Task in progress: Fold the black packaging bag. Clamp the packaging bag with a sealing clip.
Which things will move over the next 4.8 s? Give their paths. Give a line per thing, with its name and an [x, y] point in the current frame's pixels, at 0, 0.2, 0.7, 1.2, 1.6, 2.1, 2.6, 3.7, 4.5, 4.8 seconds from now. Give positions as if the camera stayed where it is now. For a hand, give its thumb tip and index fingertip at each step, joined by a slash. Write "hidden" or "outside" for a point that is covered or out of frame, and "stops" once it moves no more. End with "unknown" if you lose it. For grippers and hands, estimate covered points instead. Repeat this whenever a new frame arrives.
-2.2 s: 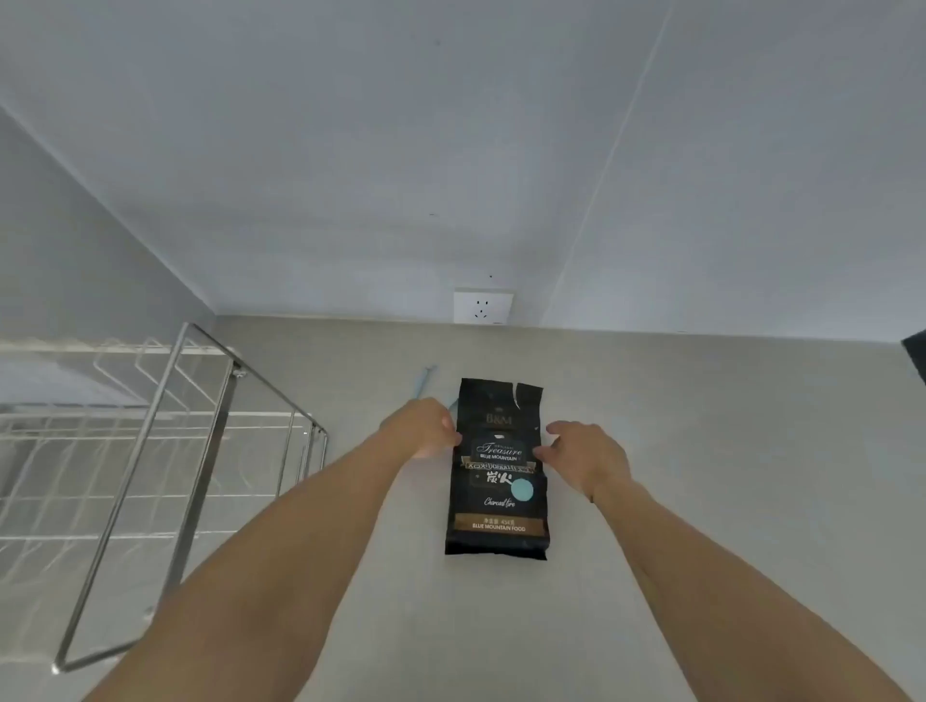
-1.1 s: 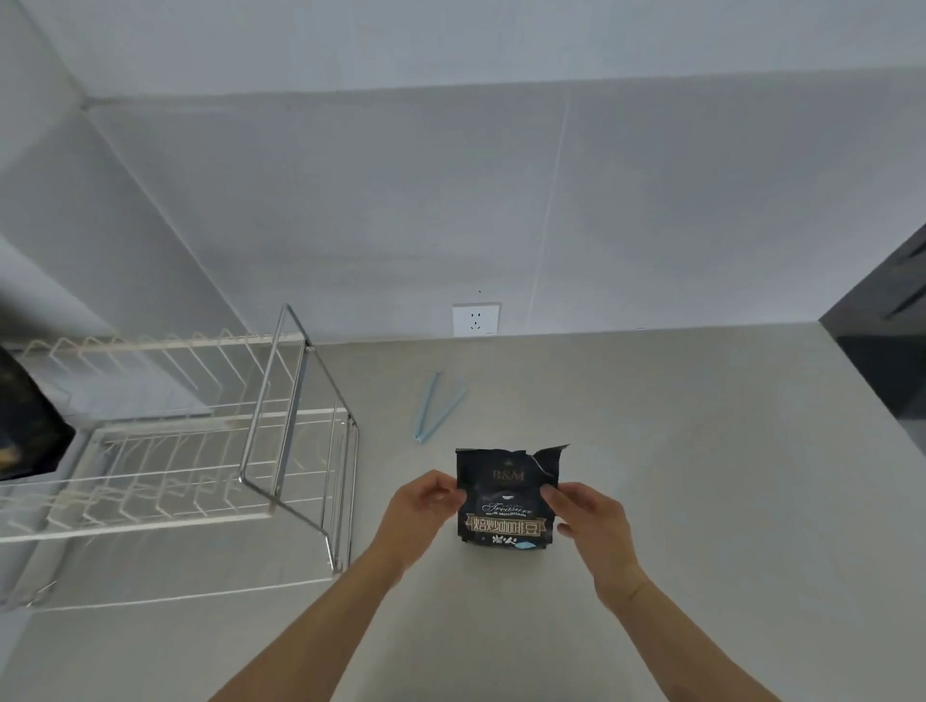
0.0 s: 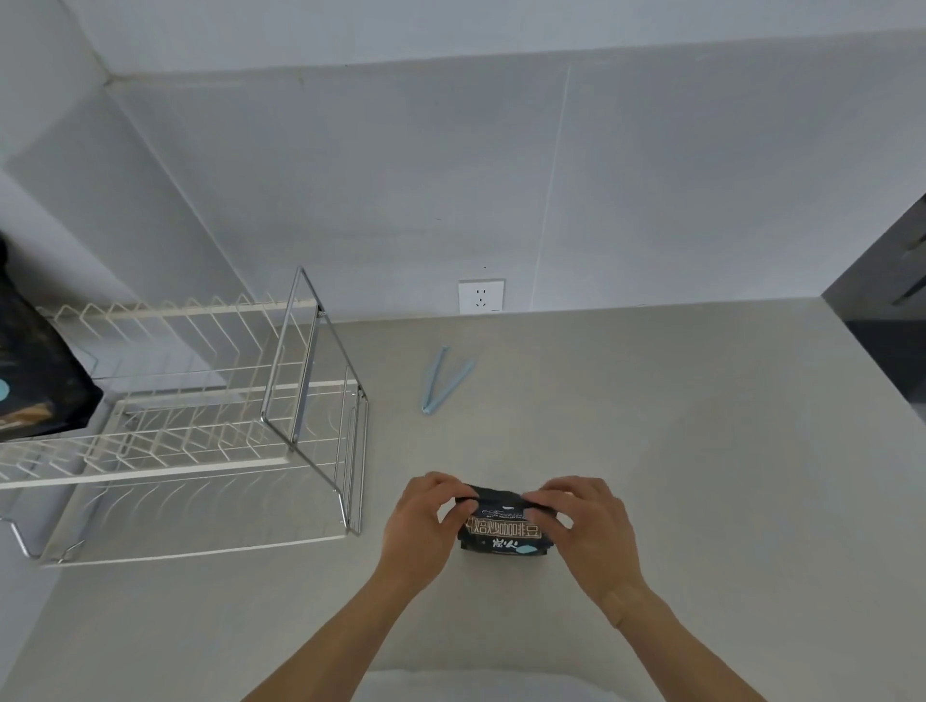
light blue sealing clip: [440, 385] [440, 385] [440, 385] [440, 385] [440, 385] [440, 385] [444, 393] [436, 440] [501, 482] [514, 505]
left hand: [472, 501]/[476, 494] [482, 507]/[486, 497] [501, 499]/[487, 507] [475, 491]/[470, 496] [467, 488]/[468, 490] [467, 517]/[462, 503] [440, 420]/[433, 395] [418, 455]/[419, 453] [455, 497]/[461, 489] [463, 497]/[465, 486]
right hand: [531, 511]/[526, 500] [514, 507]/[510, 504] [518, 512]/[534, 518] [530, 501]/[550, 508] [530, 511]/[541, 500] [521, 521]/[526, 491] [520, 515]/[525, 485] [523, 515]/[527, 494] stops

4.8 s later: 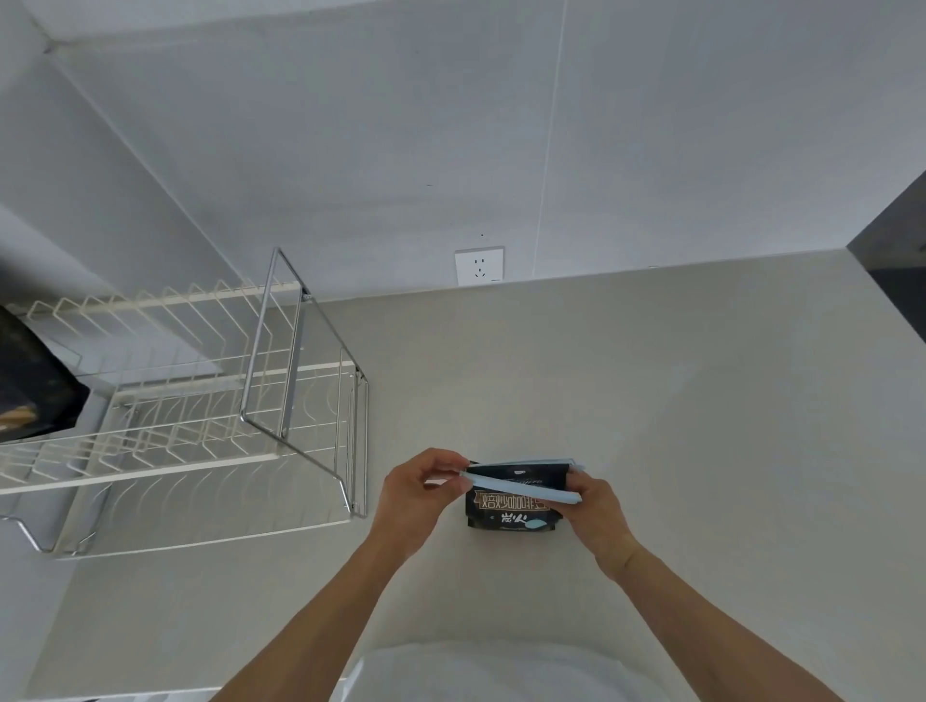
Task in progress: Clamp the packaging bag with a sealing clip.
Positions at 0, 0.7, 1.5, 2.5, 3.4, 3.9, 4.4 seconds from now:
black coffee bag: [512, 501] [516, 503] [540, 519] [536, 512] [536, 509] [535, 512] [523, 505]
light blue sealing clip: [521, 479] [527, 475] [567, 486] [560, 479] [557, 485] [553, 494] [535, 494]
left hand: [465, 480]/[467, 469] [501, 485]/[503, 456] [564, 486]/[557, 469] [549, 480]/[550, 468] [532, 477]/[542, 477] [525, 479]/[538, 487] [508, 483]/[515, 471]
right hand: [537, 496]/[535, 477] [538, 494]/[540, 478] [543, 498]/[543, 481] [570, 485]/[573, 472] [546, 490]/[549, 473] [537, 500]/[540, 485] [543, 495]/[548, 482]

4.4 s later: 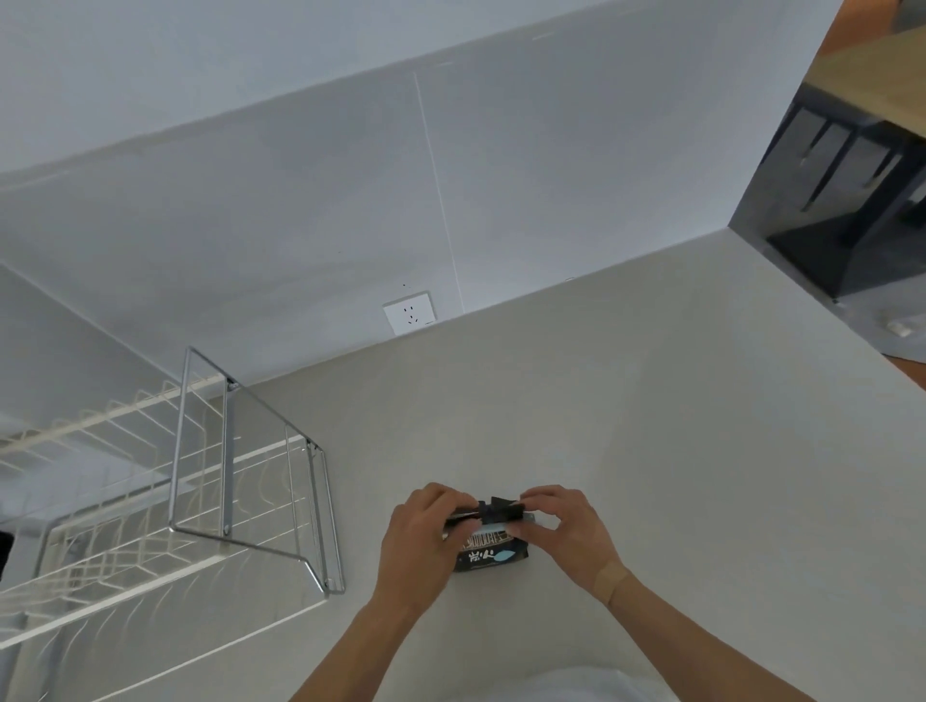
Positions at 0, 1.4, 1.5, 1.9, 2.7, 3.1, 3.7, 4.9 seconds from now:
black coffee bag: [491, 538] [451, 556] [453, 557] [456, 554] [457, 555] [461, 554] [480, 540] [493, 539]
light blue sealing clip: [492, 525] [441, 542] [444, 544] [442, 542] [443, 547] [450, 543] [478, 535] [496, 532]
left hand: [471, 520]/[474, 506] [435, 540]/[432, 526] [436, 541]/[434, 529] [440, 535]/[439, 521] [433, 555]/[429, 541] [441, 544]/[440, 537] [450, 539]/[443, 512] [464, 552]/[445, 489]
right hand: [508, 523]/[510, 508] [442, 526]/[438, 535] [445, 523]/[441, 532] [447, 540]/[442, 538] [453, 548]/[451, 540] [457, 538]/[455, 539] [510, 535]/[491, 497] [521, 574]/[513, 495]

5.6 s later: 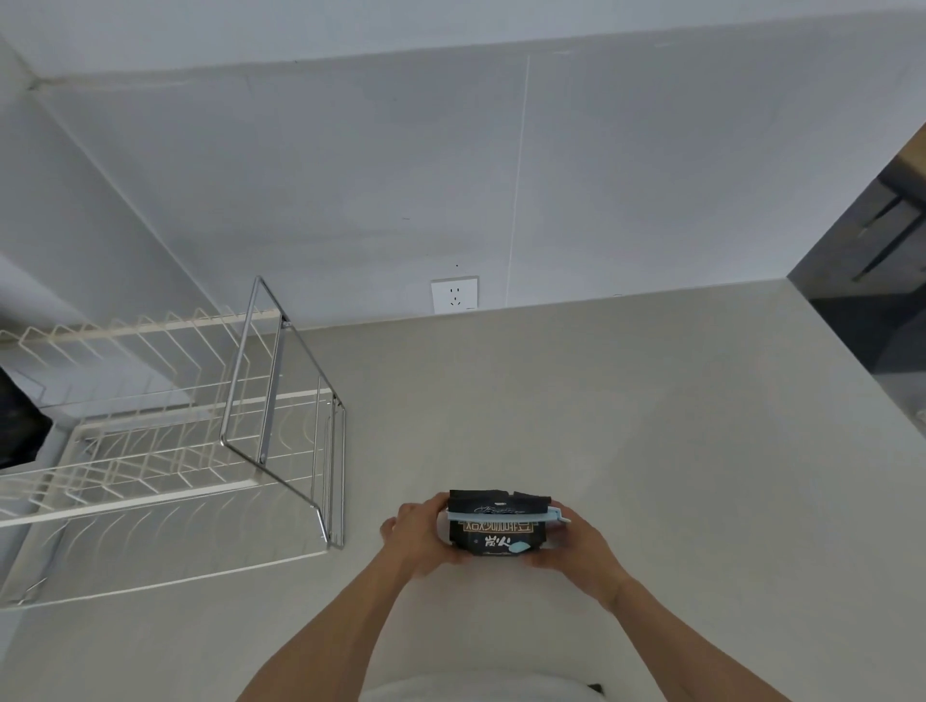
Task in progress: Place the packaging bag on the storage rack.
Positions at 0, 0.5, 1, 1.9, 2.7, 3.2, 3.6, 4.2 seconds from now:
black coffee bag: [498, 525] [497, 511] [469, 402] outside [93, 392] [62, 397] [64, 382] [88, 370]
light blue sealing clip: [503, 517] [504, 499] [479, 381] outside [98, 374] [70, 380] [75, 361] [98, 351]
left hand: [472, 552]/[457, 494] [468, 542]/[460, 484] [415, 467]/[412, 393] outside [53, 441]/[38, 370] outside/[10, 343] [0, 343]/[7, 344] [20, 334]/[32, 330]
right hand: [527, 568]/[528, 509] [523, 544]/[527, 493] [501, 463]/[523, 392] [35, 386]/[50, 292] [128, 423]/[147, 356] [102, 420]/[130, 351] [117, 409]/[128, 340] [138, 395]/[156, 331]

